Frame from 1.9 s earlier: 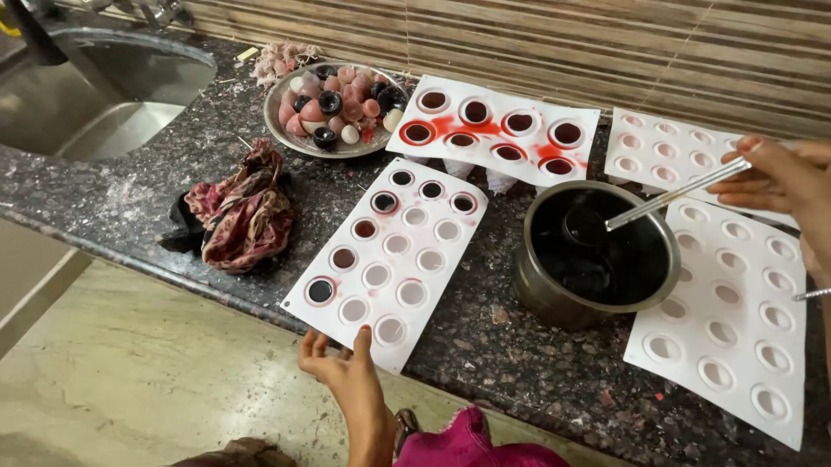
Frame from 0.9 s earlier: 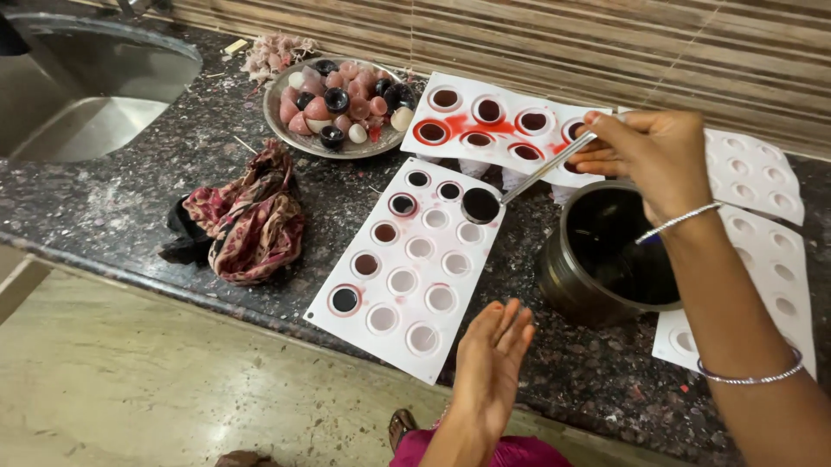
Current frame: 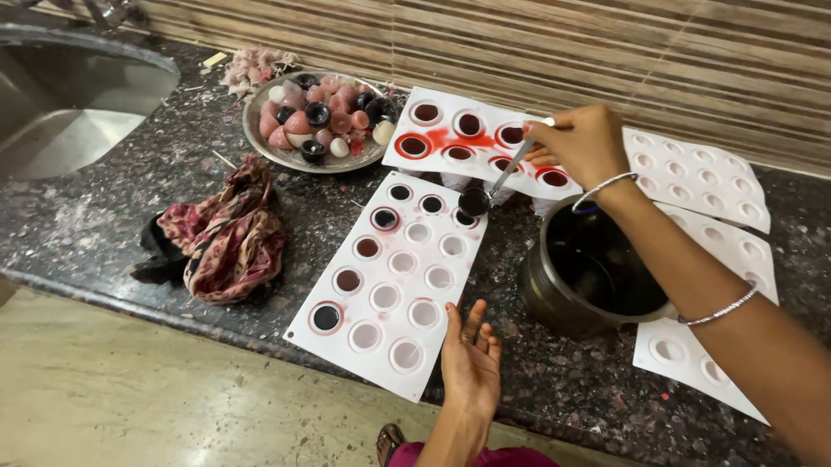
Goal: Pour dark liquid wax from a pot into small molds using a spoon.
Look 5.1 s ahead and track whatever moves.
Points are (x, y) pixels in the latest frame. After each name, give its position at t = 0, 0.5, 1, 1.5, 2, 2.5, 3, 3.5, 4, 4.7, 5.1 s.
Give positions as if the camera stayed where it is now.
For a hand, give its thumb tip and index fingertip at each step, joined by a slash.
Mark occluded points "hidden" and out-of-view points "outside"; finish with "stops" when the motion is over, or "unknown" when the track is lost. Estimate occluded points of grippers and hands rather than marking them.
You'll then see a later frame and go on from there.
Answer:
long-handled steel ladle spoon: (506, 170) (499, 169) (492, 178) (485, 200) (545, 187) (621, 170) (662, 251) (639, 278) (662, 265) (687, 194) (657, 173)
left hand: (447, 305)/(461, 301) (447, 300)/(460, 291) (448, 300)/(463, 293) (449, 298)/(466, 292) (452, 304)/(466, 301) (457, 306)/(469, 292) (458, 313)/(472, 296) (454, 311)/(468, 289) (465, 313)/(474, 292) stops
right hand: (529, 123)/(531, 133) (509, 127)/(521, 147) (490, 148)/(502, 151) (474, 180)/(487, 176) (471, 228)/(486, 217) (670, 131)/(665, 141) (707, 231)/(702, 228) (662, 261)/(655, 254) (698, 228)/(683, 228) (766, 125)/(747, 130) (736, 97)/(715, 103)

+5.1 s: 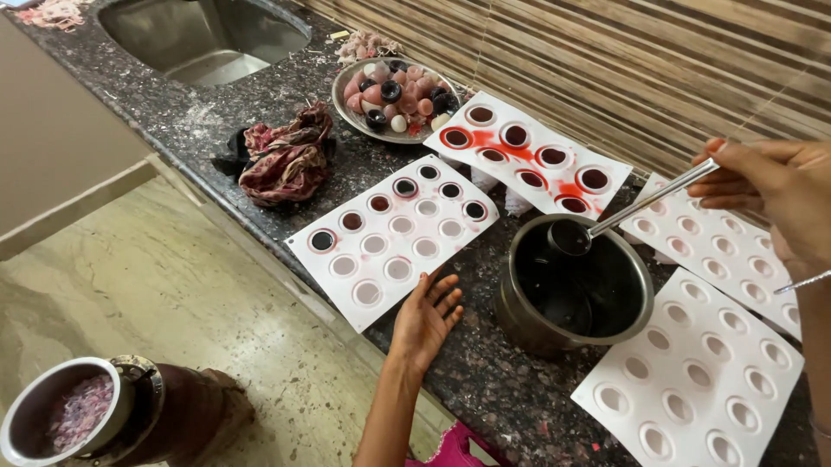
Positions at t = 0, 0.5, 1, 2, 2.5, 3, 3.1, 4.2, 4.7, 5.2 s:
long-handled steel ladle spoon: (634, 206) (575, 153) (513, 159) (493, 163) (490, 158) (467, 151) (462, 152) (431, 157) (404, 190) (420, 181)
right hand: (724, 146)/(708, 152) (643, 86)/(637, 92) (547, 105)/(544, 111) (499, 117)/(507, 120) (500, 108)/(506, 117) (474, 98)/(481, 106) (466, 96)/(474, 105) (419, 118)/(434, 125) (372, 165)/(398, 164) (401, 163)/(416, 159)

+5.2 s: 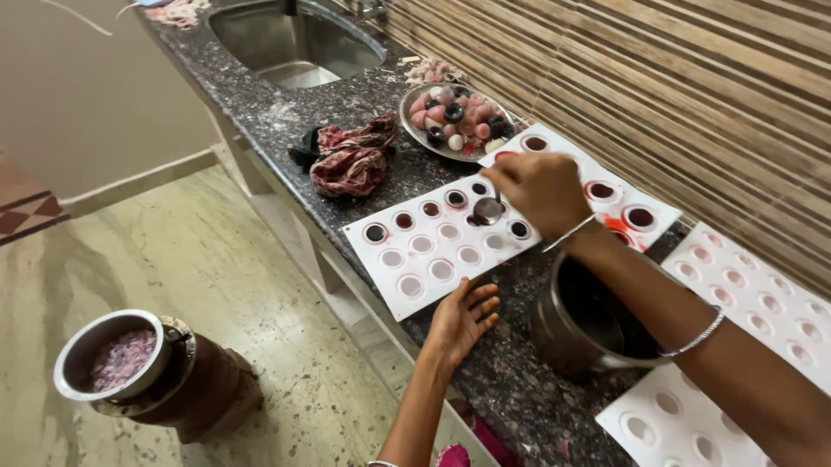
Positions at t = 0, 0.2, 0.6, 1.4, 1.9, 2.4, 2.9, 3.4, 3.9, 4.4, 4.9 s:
long-handled steel ladle spoon: (495, 196) (568, 191) (688, 298) (663, 354) (692, 307) (684, 257) (607, 189) (526, 178) (497, 183) (481, 181) (470, 192)
left hand: (464, 278)/(485, 277) (466, 283)/(485, 284) (473, 290)/(491, 288) (474, 295)/(492, 291) (471, 293)/(490, 289) (463, 288)/(484, 284) (461, 284)/(481, 279) (458, 283)/(481, 278) stops
right hand: (482, 177)/(495, 176) (597, 155)/(600, 161) (722, 280)/(716, 277) (705, 329)/(692, 329) (777, 270)/(757, 273) (767, 200)/(758, 209) (663, 129)/(660, 142) (557, 129)/(555, 140) (506, 136)/(512, 147) (470, 138)/(486, 146) (442, 149)/(456, 151)

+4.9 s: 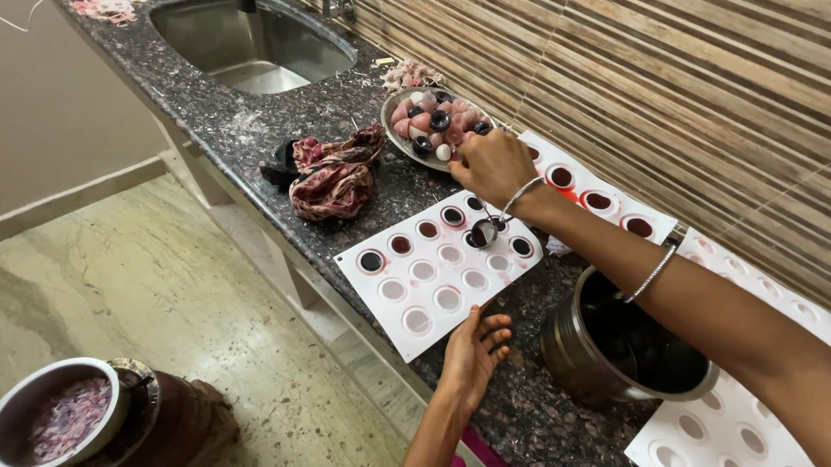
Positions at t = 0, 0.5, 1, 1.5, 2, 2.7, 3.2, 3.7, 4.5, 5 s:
long-handled steel ladle spoon: (486, 210) (504, 200) (527, 186) (666, 299) (656, 359) (687, 343) (698, 285) (650, 260) (562, 215) (541, 221)
right hand: (453, 165)/(467, 166) (410, 206)/(424, 205) (500, 143)/(519, 148) (698, 275)/(700, 273) (671, 365)/(666, 353) (758, 316)/(741, 309) (801, 241)/(783, 250) unknown

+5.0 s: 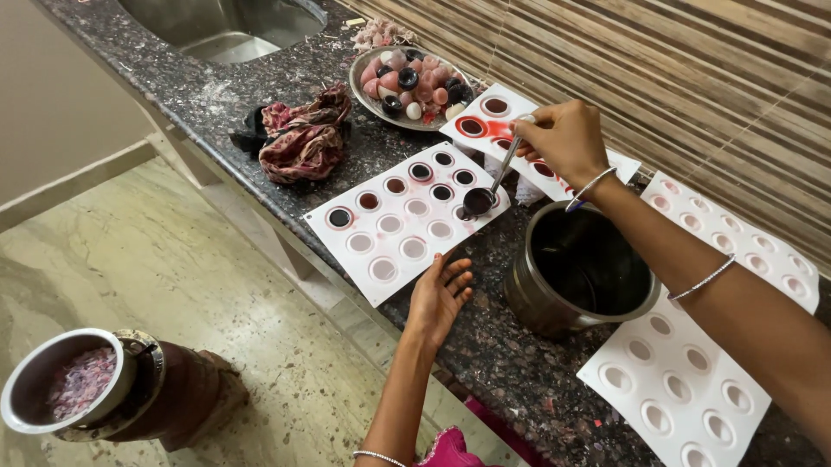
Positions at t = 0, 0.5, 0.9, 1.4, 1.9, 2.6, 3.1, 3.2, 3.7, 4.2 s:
long-handled steel ladle spoon: (503, 169) (487, 174) (471, 199) (498, 182) (534, 160) (591, 279) (607, 287) (612, 282) (635, 257) (656, 197)
right hand: (516, 123)/(516, 131) (478, 136)/(487, 133) (446, 163)/(466, 167) (419, 227)/(424, 225) (542, 142)/(548, 142) (612, 279)/(607, 272) (649, 264)/(639, 261) (662, 258)/(651, 255) (698, 238)/(688, 234) (739, 150)/(725, 155)

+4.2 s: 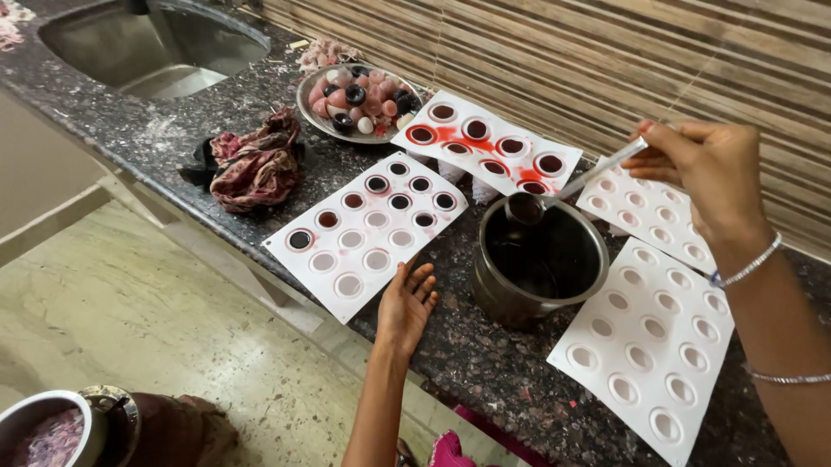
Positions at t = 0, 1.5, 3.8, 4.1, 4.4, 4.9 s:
long-handled steel ladle spoon: (584, 178) (433, 196) (542, 302) (554, 288) (565, 269) (542, 249)
right hand: (645, 127)/(636, 133) (438, 188)/(441, 181) (571, 299)/(575, 293) (578, 291)/(578, 282) (583, 283)/(585, 267) (600, 277)/(604, 267)

